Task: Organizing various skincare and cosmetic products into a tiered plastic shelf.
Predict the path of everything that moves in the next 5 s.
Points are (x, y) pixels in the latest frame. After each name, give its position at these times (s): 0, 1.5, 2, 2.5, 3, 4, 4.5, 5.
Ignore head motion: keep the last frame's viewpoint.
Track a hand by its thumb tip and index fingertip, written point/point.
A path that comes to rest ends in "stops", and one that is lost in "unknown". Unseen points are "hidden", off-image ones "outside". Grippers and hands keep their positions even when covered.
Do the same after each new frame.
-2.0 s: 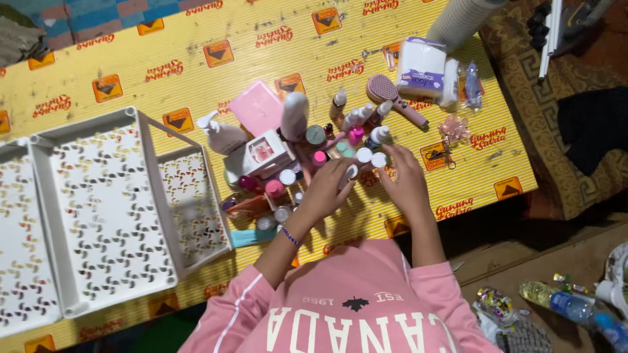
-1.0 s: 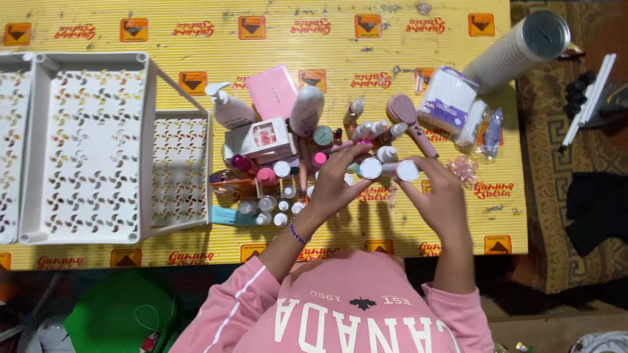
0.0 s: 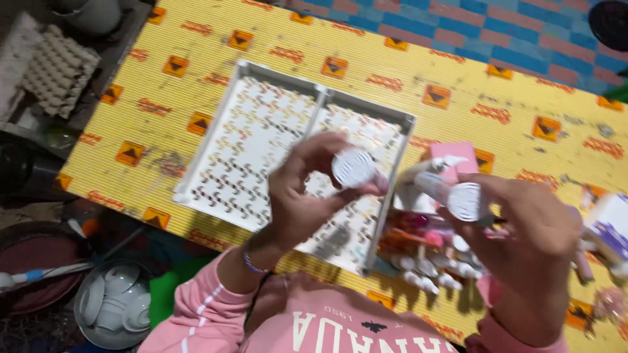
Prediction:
tall white-capped tube: (359, 172) (243, 65) (260, 38) stops
tall white-capped tube: (449, 194) (261, 72) (279, 49) stops
tall white-capped tube: hidden hidden hidden hidden (529, 270) (565, 262) (341, 82) (299, 72)
tall white-capped tube: hidden hidden hidden hidden (534, 267) (589, 265) (414, 121) (321, 79)
left hand: (368, 193)/(342, 148) (232, 57)/(217, 19) (254, 68)/(239, 35) (483, 259)/(498, 241) (509, 271)/(521, 255) (553, 281)/(571, 247) (340, 95)/(348, 56) (294, 76)/(298, 51)
right hand: (450, 203)/(466, 180) (239, 70)/(239, 32) (300, 85)/(299, 51) (531, 239)/(545, 221) (542, 289)/(549, 266) (602, 281)/(623, 259) (426, 124)/(439, 97) (312, 77)/(319, 56)

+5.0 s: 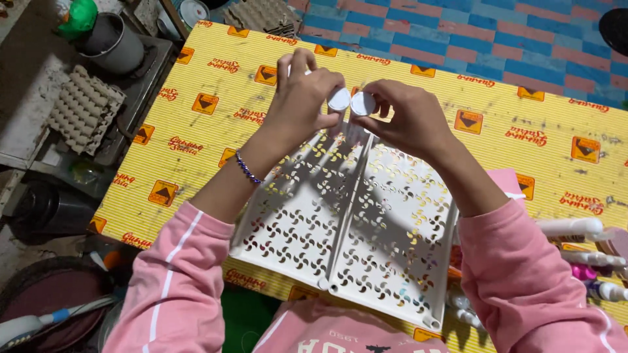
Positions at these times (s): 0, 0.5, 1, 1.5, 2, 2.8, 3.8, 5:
tall white-capped tube: (337, 110) (338, 109) (339, 88) stops
tall white-capped tube: (359, 115) (359, 116) (357, 95) stops
tall white-capped tube: (515, 267) (515, 267) (515, 267) (515, 267) (515, 267) (535, 282) outside (579, 265)
small white spray bottle: hidden hidden hidden hidden (529, 300) (529, 300) hidden (448, 221)
left hand: (332, 116)/(338, 91) (333, 112)/(338, 85) (335, 129)/(346, 98) (504, 309)/(527, 296) (561, 330)/(579, 320) (539, 291)/(556, 274) outside (479, 238)/(500, 219)
right hand: (356, 119)/(364, 97) (356, 117)/(363, 92) (379, 128)/(375, 87) (563, 271)/(589, 238) (626, 338)/outside (597, 325)/(595, 308) outside (572, 280)/(596, 252)

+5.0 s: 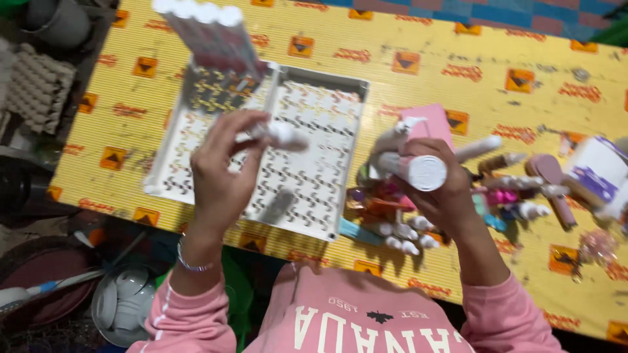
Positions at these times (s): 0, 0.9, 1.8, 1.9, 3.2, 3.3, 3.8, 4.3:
tall white-capped tube: (412, 170) (245, 58) (251, 54) stops
small white spray bottle: (279, 135) (225, 66) hidden hidden hidden hidden hidden (241, 68)
small white spray bottle: hidden hidden hidden hidden (422, 219) (425, 218) (428, 199) (191, 92)
small white spray bottle: hidden hidden hidden hidden (426, 235) (429, 233) (459, 202) (283, 104)
left hand: (268, 136)/(269, 114) (204, 61)/(203, 36) (199, 68)/(188, 39) (224, 89)/(218, 63) (422, 216)/(431, 212) (426, 216)/(434, 212) (415, 206)/(427, 183) (168, 88)/(155, 67)
right hand: (387, 178)/(402, 150) (222, 65)/(230, 53) (280, 92)/(284, 69) (310, 104)/(315, 85) (439, 242)/(435, 230) (445, 240)/(442, 229) (470, 206)/(477, 192) (264, 101)/(261, 80)

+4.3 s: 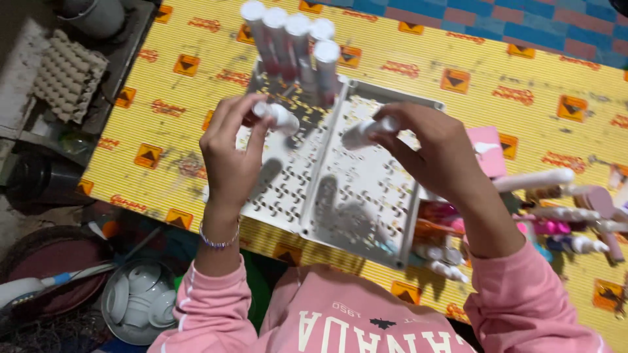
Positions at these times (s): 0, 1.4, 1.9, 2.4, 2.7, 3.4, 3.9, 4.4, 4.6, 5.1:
small white spray bottle: (276, 116) (279, 82) stops
small white spray bottle: (368, 131) (295, 91) stops
small white spray bottle: hidden hidden hidden hidden (465, 262) (591, 287) (287, 127) (242, 73) stops
small white spray bottle: (436, 263) (436, 263) (436, 263) (436, 263) (442, 266) (533, 261) (389, 154) (311, 117) (316, 119) (326, 118)
left hand: (272, 119)/(265, 97) (267, 90)/(253, 49) (486, 279)/(515, 259) (451, 255)/(467, 244) (461, 266)/(469, 263) (561, 291)/(570, 277) (281, 129)/(276, 108) (236, 69)/(233, 47) (243, 64)/(244, 45) (242, 60)/(239, 38)
right hand: (375, 139)/(377, 117) (310, 116)/(303, 86) (513, 229)/(521, 211) (482, 281)/(480, 266) (476, 279)/(472, 269) (579, 282)/(582, 266) (412, 167)/(411, 147) (302, 113)/(301, 99) (309, 112)/(308, 101) (316, 111)/(323, 102)

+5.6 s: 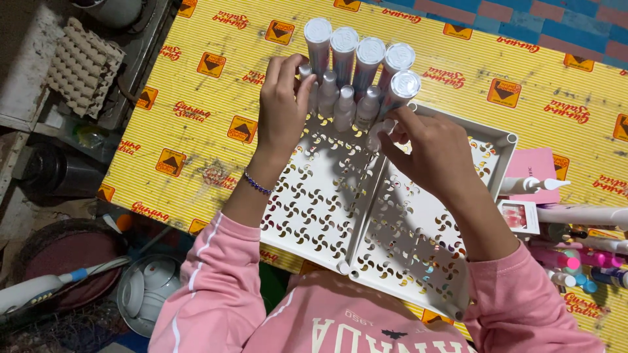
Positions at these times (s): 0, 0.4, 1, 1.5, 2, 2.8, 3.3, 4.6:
small white spray bottle: (308, 86) (307, 90) (326, 78) (312, 67) stops
small white spray bottle: (380, 134) (381, 132) (382, 132) (385, 124) (387, 117) stops
clear capped bottle: hidden hidden hidden hidden hidden (470, 272) (435, 232) (344, 96)
clear capped bottle: hidden hidden hidden hidden hidden (500, 276) (560, 236) (369, 103)
left hand: (313, 78)/(305, 59) (315, 89)/(313, 49) (351, 111)/(352, 65) (430, 186)/(434, 115) (512, 299)/(524, 275) (498, 292)/(500, 290) (480, 265)/(484, 237) (348, 106)/(360, 64)
right hand: (386, 134)/(393, 119) (389, 133)/(395, 112) (395, 130)/(397, 106) (525, 204)/(537, 182) (627, 307)/outside (513, 290)/(517, 274) (594, 252)/(626, 237) (376, 116)/(386, 79)

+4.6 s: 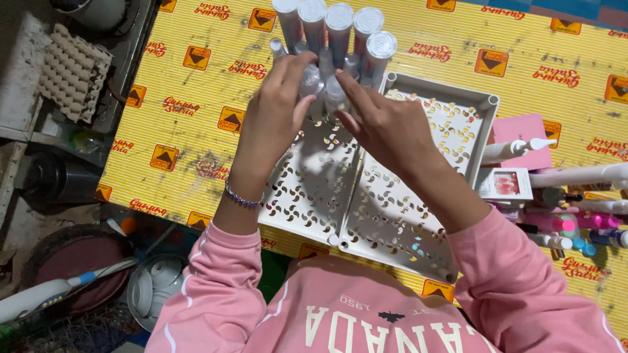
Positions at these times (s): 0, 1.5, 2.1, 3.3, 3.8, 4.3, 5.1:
white bottle with teal label: (554, 241) (554, 241) (604, 264) (480, 234) (288, 139) (311, 130) (303, 112)
dark blue spray bottle with white top: (608, 237) (608, 237) (608, 237) (559, 214) (363, 140) (338, 131) (329, 118)
left hand: (309, 101)/(312, 58) (495, 261)/(498, 247) (606, 275)/(613, 252) (520, 253)/(503, 232) (300, 149)/(284, 127) (319, 143)/(306, 116) (513, 250)/(517, 225)
right hand: (339, 109)/(342, 70) (579, 261)/(586, 234) (605, 272)/(620, 255) (618, 243)/outside (375, 149)/(379, 128) (335, 135)/(337, 113) (545, 212)/(548, 204)

